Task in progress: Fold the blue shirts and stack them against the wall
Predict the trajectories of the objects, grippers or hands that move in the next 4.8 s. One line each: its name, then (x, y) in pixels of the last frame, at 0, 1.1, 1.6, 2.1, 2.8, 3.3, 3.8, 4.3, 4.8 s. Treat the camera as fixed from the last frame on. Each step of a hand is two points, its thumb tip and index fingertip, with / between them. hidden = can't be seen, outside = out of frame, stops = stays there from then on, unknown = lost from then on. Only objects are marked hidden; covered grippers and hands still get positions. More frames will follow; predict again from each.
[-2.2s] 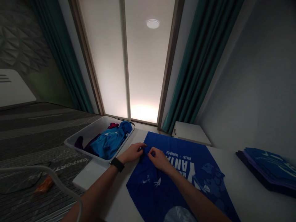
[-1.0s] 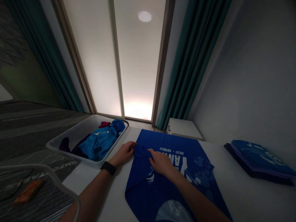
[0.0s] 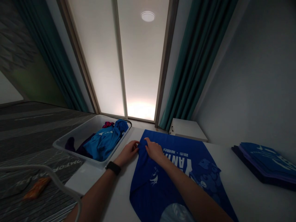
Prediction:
left hand: (138, 148)/(141, 145) (137, 184)/(135, 182) (128, 192)/(129, 195) (132, 180)/(137, 175) (143, 176)/(147, 157) (139, 157)/(141, 148) (142, 164)/(146, 152) unknown
right hand: (146, 146)/(145, 140) (156, 174)/(152, 162) (157, 187)/(154, 171) (160, 185)/(155, 171) (158, 192)/(153, 173) (158, 192)/(153, 172) (150, 169)/(147, 156) (146, 159)/(147, 148) (166, 171)/(162, 171)

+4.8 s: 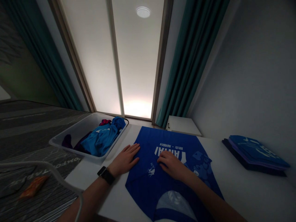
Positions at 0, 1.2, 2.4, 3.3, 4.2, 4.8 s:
left hand: (139, 159)/(142, 147) (138, 156)/(142, 147) (138, 148)/(142, 145) (137, 143)/(140, 142) stops
right hand: (162, 163)/(158, 164) (153, 156)/(148, 151) (178, 154)/(172, 149) (185, 156)/(178, 152) (159, 160)/(160, 159) (161, 157)/(161, 158)

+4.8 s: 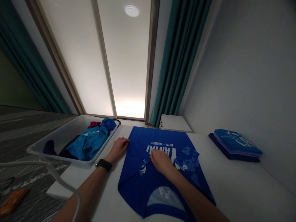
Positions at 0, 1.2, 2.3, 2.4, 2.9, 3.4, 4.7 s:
left hand: (128, 143)/(131, 143) (127, 143)/(130, 143) (129, 181)/(136, 160) (129, 185)/(136, 161) (130, 173)/(136, 155) (148, 173)/(153, 157) (148, 177)/(152, 160)
right hand: (152, 156)/(152, 157) (146, 170)/(141, 158) (144, 176)/(141, 161) (144, 176)/(140, 161) (151, 164)/(149, 152) (184, 162)/(178, 154) (181, 178)/(179, 161)

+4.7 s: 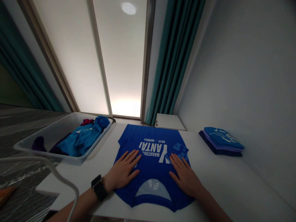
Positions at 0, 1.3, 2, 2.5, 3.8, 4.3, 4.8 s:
blue Yantai Marathon T-shirt: (153, 155) (151, 159) (151, 159) (150, 162) stops
left hand: (138, 172)/(143, 156) (143, 179)/(150, 161) (134, 146)/(134, 137) (131, 152)/(133, 141) (135, 133)/(137, 131) (127, 124)/(128, 125) (127, 123)/(128, 125)
right hand: (170, 172)/(169, 157) (156, 180)/(153, 161) (167, 150)/(169, 141) (169, 156)/(170, 145) (162, 140)/(161, 136) stops

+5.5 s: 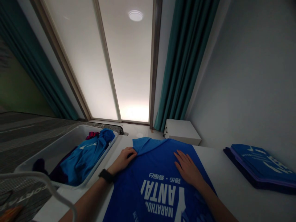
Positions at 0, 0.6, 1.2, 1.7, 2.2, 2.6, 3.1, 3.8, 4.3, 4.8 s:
left hand: (137, 153)/(137, 157) (137, 158)/(138, 157) (137, 158)/(138, 157) (137, 157)/(138, 157) (136, 153)/(137, 155) (132, 139)/(131, 140) (135, 139)/(134, 139) (136, 141)/(136, 141) (134, 134)/(134, 135) (136, 119)/(135, 119)

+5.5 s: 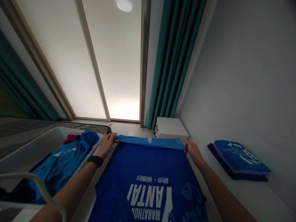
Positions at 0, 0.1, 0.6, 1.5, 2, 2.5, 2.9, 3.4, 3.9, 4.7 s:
left hand: (117, 135)/(117, 138) (118, 139)/(117, 142) (117, 142)/(118, 142) (118, 143)/(118, 144) (116, 152)/(119, 149) (117, 149)/(116, 150) (117, 149)/(116, 151) (118, 148)/(118, 147) stops
right hand: (186, 142)/(185, 146) (183, 146)/(185, 151) (183, 151)/(180, 148) (183, 153)/(181, 150) (182, 159)/(180, 157) (184, 158)/(183, 157) (187, 161)/(184, 161) (186, 154)/(188, 160) stops

